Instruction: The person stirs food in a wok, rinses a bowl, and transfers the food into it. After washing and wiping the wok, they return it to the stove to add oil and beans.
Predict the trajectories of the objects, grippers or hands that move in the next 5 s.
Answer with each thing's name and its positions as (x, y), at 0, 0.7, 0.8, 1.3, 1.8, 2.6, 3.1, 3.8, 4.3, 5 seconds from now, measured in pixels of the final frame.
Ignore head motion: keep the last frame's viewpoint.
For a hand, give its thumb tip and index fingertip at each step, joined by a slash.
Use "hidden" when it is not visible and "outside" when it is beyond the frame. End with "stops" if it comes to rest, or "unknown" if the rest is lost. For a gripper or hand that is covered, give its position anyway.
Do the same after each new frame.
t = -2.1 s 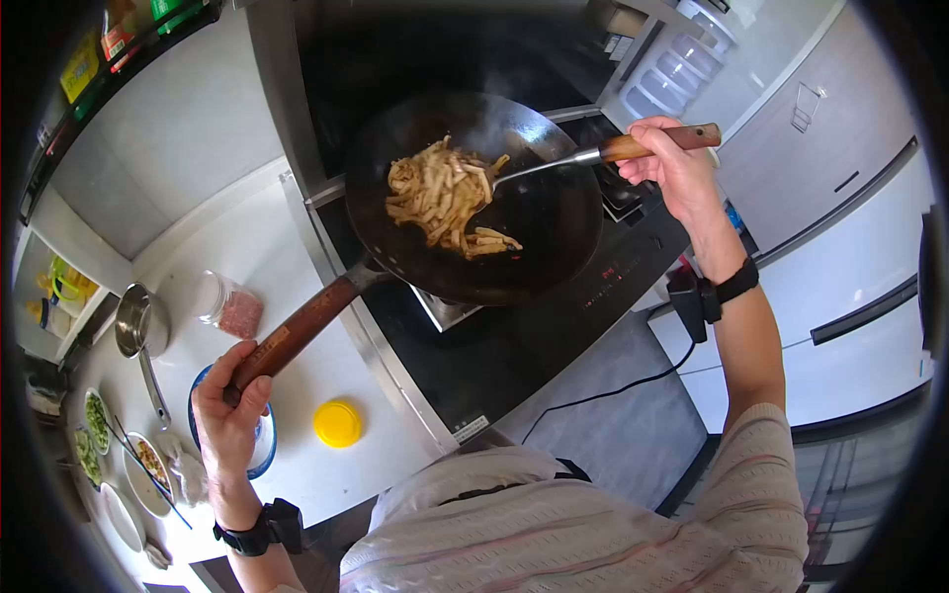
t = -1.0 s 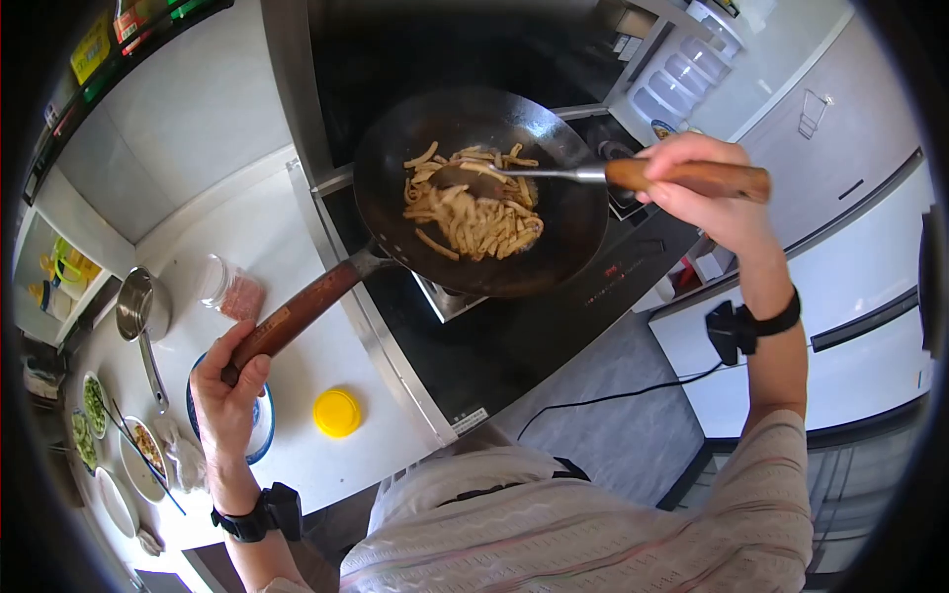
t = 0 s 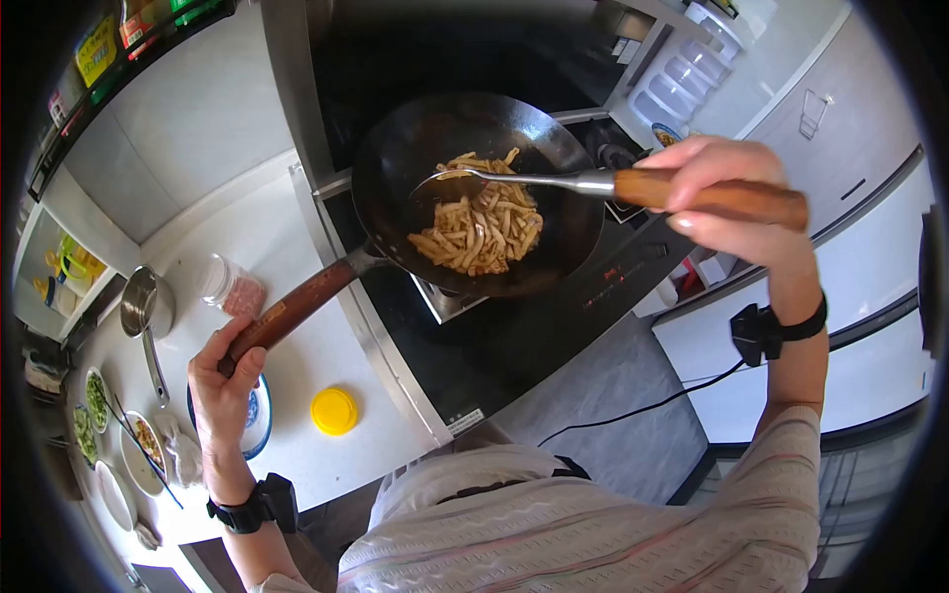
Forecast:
metal spatula with wooden handle: (586, 182) (608, 159) (600, 151) (573, 140) (598, 169) (580, 142) (586, 128) (593, 132) (591, 133) (569, 160)
blue and white patterned bowl: (243, 408) (243, 408) (243, 408) (243, 408) (243, 408) (231, 405) (267, 424) (309, 413) (320, 410) (327, 400)
yellow jar lid: (334, 411) (334, 411) (334, 411) (334, 411) (339, 399) (298, 332) stops
stir-fried food strips: (477, 219) (471, 198) (447, 199) (451, 220) stops
left hand: (262, 350)/(249, 320) (262, 350)/(250, 319) (260, 351)/(249, 320) (256, 351)/(240, 303) (348, 421)/(326, 385) (219, 441)/(232, 437) (263, 464)/(263, 451) (296, 451)/(303, 440) (305, 437)/(317, 433) (308, 469)/(312, 462)
right hand: (686, 222)/(680, 206) (665, 121)/(659, 126) (662, 118)/(656, 120) (666, 126)/(660, 117) (695, 159)/(689, 146) (690, 136)/(679, 121) (658, 132)/(653, 117) (660, 135)/(653, 120) (666, 131)/(657, 116) (641, 155)/(636, 142)

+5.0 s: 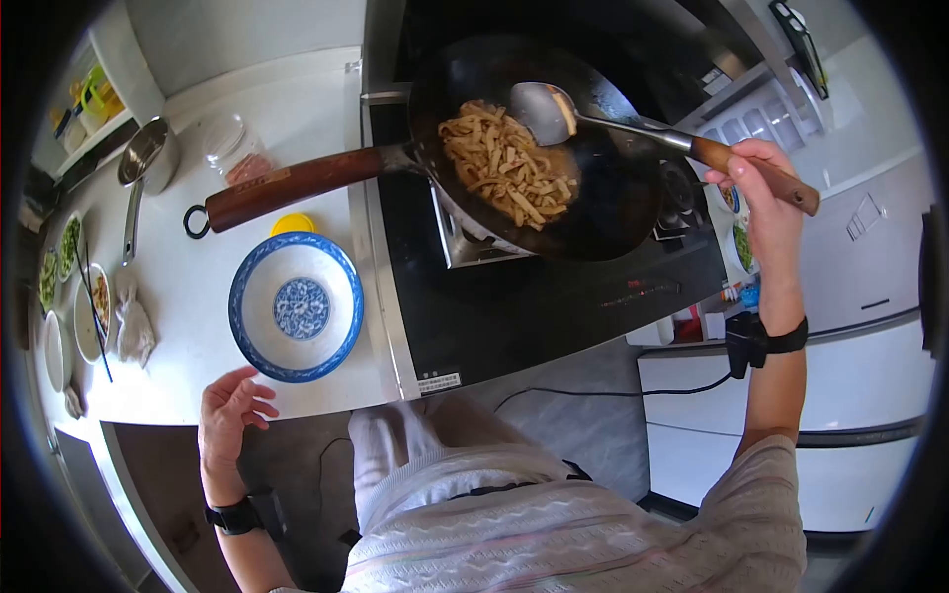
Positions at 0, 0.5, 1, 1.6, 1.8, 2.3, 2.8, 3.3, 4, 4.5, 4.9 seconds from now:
metal spatula with wooden handle: (660, 136) (658, 162) (671, 133) (629, 132) (654, 81) (621, 63) (695, 113) (573, 236) hidden hidden hidden
stir-fried food strips: (507, 163) (499, 147) (505, 141) (505, 163) (524, 163) stops
left hand: (250, 379)/(258, 373) (189, 274)/(192, 234) (199, 218)/(216, 193) (206, 220)/(218, 193) (208, 217)/(219, 193) (205, 218)/(220, 192) (200, 282)/(187, 258) (251, 335)/(258, 332) unknown
right hand: (735, 160)/(733, 146) (742, 141)/(727, 149) (746, 111)/(735, 115) (718, 164)/(716, 151) (769, 90)/(757, 76) (709, 26)/(694, 25) (787, 137)/(782, 123) (573, 302)/(557, 287) unknown

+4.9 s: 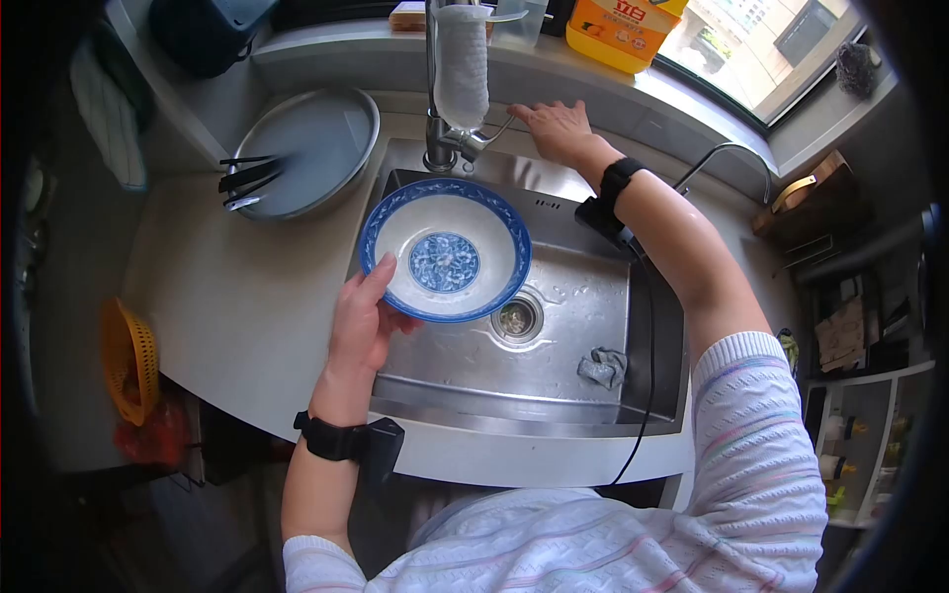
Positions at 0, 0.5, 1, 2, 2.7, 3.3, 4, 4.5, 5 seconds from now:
blue and white patterned bowl: (443, 252) (446, 256) (453, 295) (472, 348) outside outside stops
chrome faucet lever: (497, 132) (501, 123) (535, 135) hidden hidden hidden hidden hidden hidden
left hand: (386, 256)/(408, 261) (412, 273)/(414, 264) (410, 293)/(424, 256) (405, 354)/(412, 337) outside outside/(730, 577) outside outside unknown
right hand: (542, 126)/(511, 107) (515, 124)/(515, 108) (666, 222)/(650, 188) (611, 581)/(623, 566) outside outside outside unknown

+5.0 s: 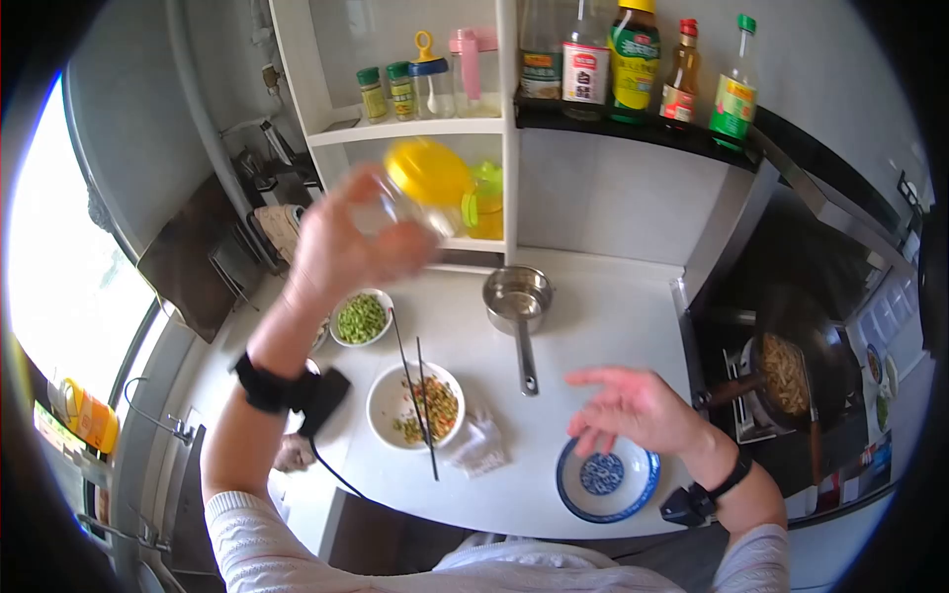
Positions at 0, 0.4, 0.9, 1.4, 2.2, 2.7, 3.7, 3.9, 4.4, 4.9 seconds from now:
metal spatula with wooden handle: (813, 412) (813, 412) (813, 412) (813, 412) (813, 412) (813, 412) (813, 412) (813, 412) (814, 407) (854, 383)
yellow jar lid: (429, 172) (312, 57) (328, 72) hidden hidden hidden hidden hidden hidden hidden
clear jar of reddish spice: (408, 212) (325, 88) (337, 99) hidden hidden hidden hidden hidden hidden hidden
left hand: (417, 233)/(401, 185) (332, 83)/(308, 87) (353, 91)/(320, 100) (333, 139)/(311, 124) (558, 503)/(547, 508) (551, 498)/(541, 500) (550, 500)/(542, 499) (551, 500)/(543, 499) (549, 502)/(545, 502) (557, 485)/(564, 487)
right hand: (587, 410)/(570, 388) (624, 446)/(618, 426) (646, 467)/(642, 452) (711, 519)/(706, 520) (730, 520)/(744, 511) (738, 510)/(738, 514) (754, 527)/(759, 518) (798, 519)/(806, 505) (816, 456)/(821, 445) (888, 393)/(884, 390)

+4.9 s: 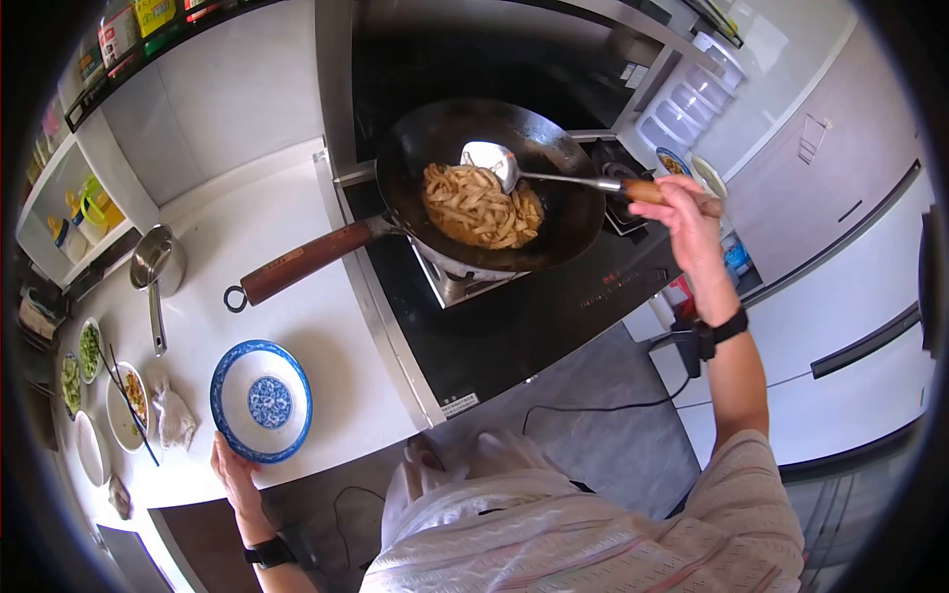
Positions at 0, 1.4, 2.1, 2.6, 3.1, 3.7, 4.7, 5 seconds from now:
metal spatula with wooden handle: (601, 184) (609, 144) (583, 197) (617, 176) (632, 137) (621, 210) (579, 130) (553, 112)
blue and white patterned bowl: (261, 400) (374, 357) (410, 267) (419, 185) (447, 168) (444, 156) (363, 193) (352, 223)
stir-fried food strips: (479, 206) (464, 195) (440, 194) (478, 169) (463, 125) (425, 176) (323, 225) (312, 257)
left hand: (216, 434)/(235, 432) (333, 409)/(330, 378) (342, 305)/(348, 282) (386, 181)/(396, 200) (424, 167)/(428, 186) (421, 162)/(427, 178) (313, 234)/(327, 232) (289, 271)/(302, 261)
right hand: (669, 184)/(660, 180) (675, 136)/(668, 137) (656, 185)/(643, 186) (691, 170)/(678, 169) (729, 142)/(711, 139) (710, 294)/(713, 284) (642, 114)/(636, 115) (617, 123)/(617, 118)

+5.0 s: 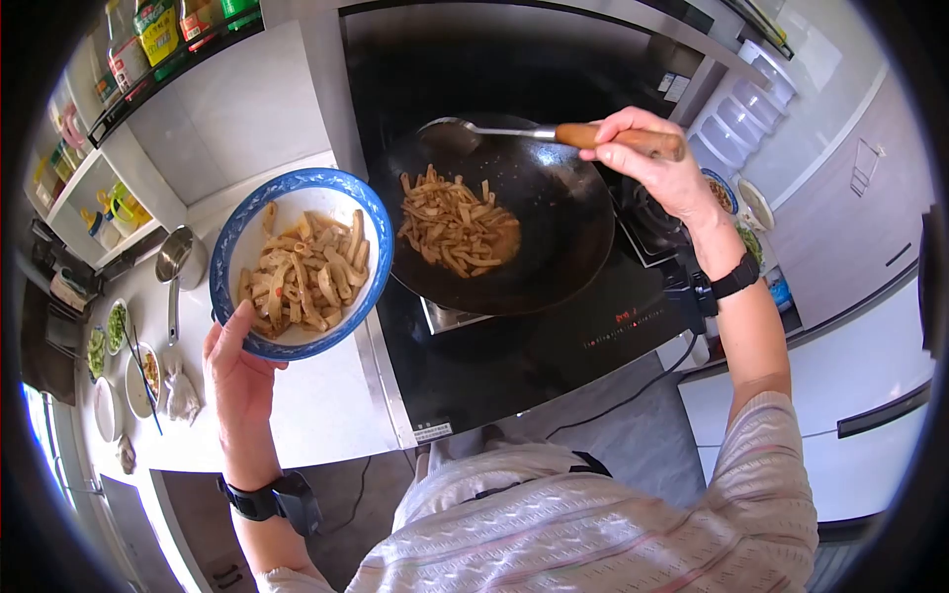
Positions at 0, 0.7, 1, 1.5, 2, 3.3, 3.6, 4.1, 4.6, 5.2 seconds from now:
metal spatula with wooden handle: (546, 133) (587, 203) (591, 210) (657, 139) (654, 146) (560, 157) (533, 155) (544, 157) (552, 155) (587, 185)
blue and white patterned bowl: (301, 264) (315, 295) (330, 282) (383, 224) (409, 200) (340, 396) (334, 383) stops
stir-fried food strips: (304, 274) (317, 305) (331, 293) (383, 237) (413, 212) (346, 402) (341, 388) (334, 384) stops
left hand: (240, 308)/(257, 297) (244, 322)/(267, 306) (253, 307)/(279, 295) (318, 226)/(344, 240) (354, 204)/(375, 222) (302, 437)/(317, 428) (305, 420)/(321, 419) (454, 465)/(459, 463) (529, 408)/(545, 404) (498, 444)/(500, 442)
right hand: (602, 152)/(602, 145) (651, 177)/(637, 182) (665, 196)/(653, 199) (759, 142)/(743, 143) (797, 226)/(794, 206) (672, 108)/(651, 97) (615, 86)/(595, 83) (620, 97)/(593, 91) (647, 101)/(621, 97) (678, 135)/(656, 120)

